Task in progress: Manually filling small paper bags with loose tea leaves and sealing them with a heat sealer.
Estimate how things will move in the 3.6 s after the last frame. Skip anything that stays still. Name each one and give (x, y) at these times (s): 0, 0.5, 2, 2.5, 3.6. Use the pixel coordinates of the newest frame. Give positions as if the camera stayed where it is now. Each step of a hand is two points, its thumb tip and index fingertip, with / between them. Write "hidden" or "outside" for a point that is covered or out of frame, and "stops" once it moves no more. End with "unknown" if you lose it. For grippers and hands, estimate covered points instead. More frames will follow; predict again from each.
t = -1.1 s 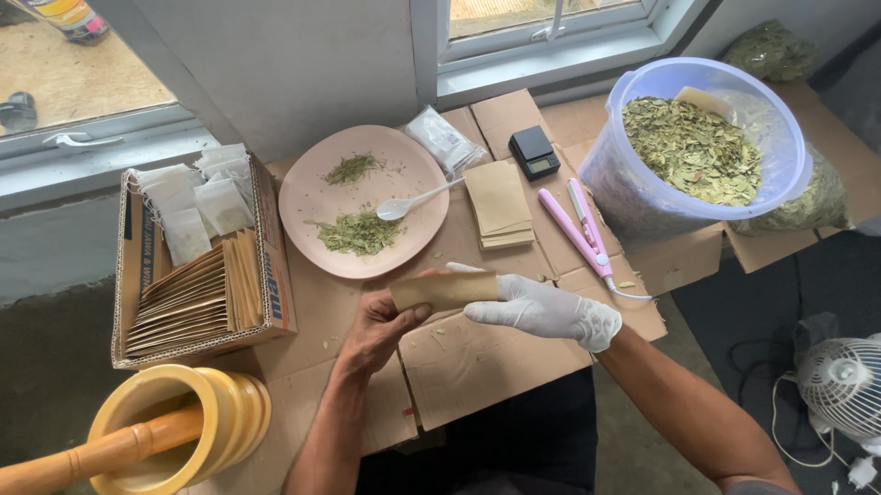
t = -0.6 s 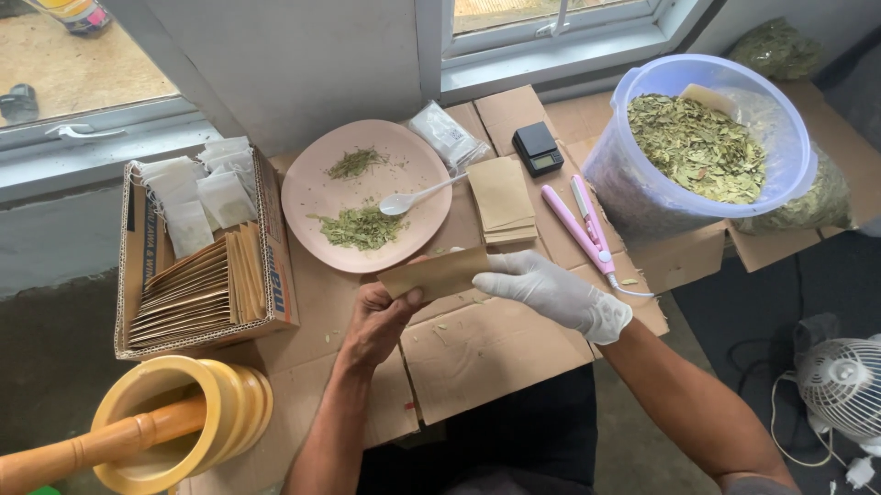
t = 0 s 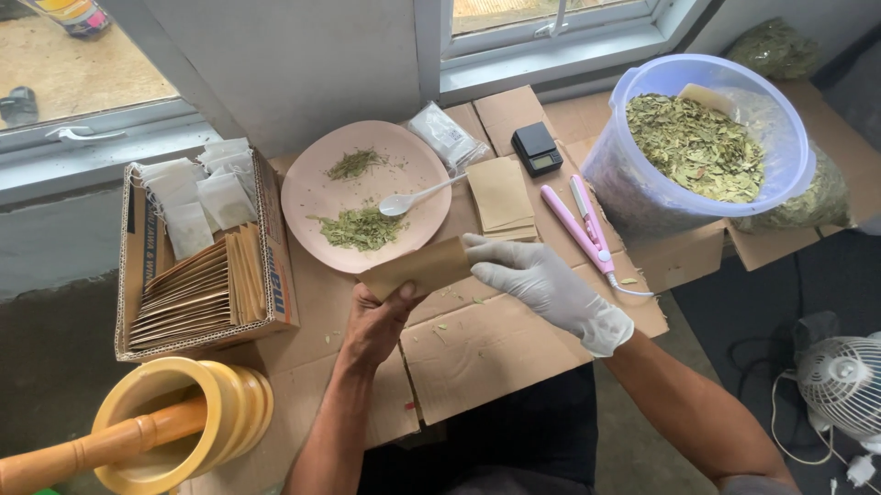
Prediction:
small brown paper bag: (416, 271) (405, 264) (449, 317) (448, 324) (441, 300)
left hand: (413, 286)/(415, 274) (401, 279)/(399, 260) (436, 281)/(441, 280) (430, 290)/(427, 286) (416, 279)/(422, 265)
right hand: (470, 273)/(456, 253) (438, 272)/(452, 222) (452, 284)/(458, 280) (447, 293)/(448, 290) (456, 269)/(460, 271)

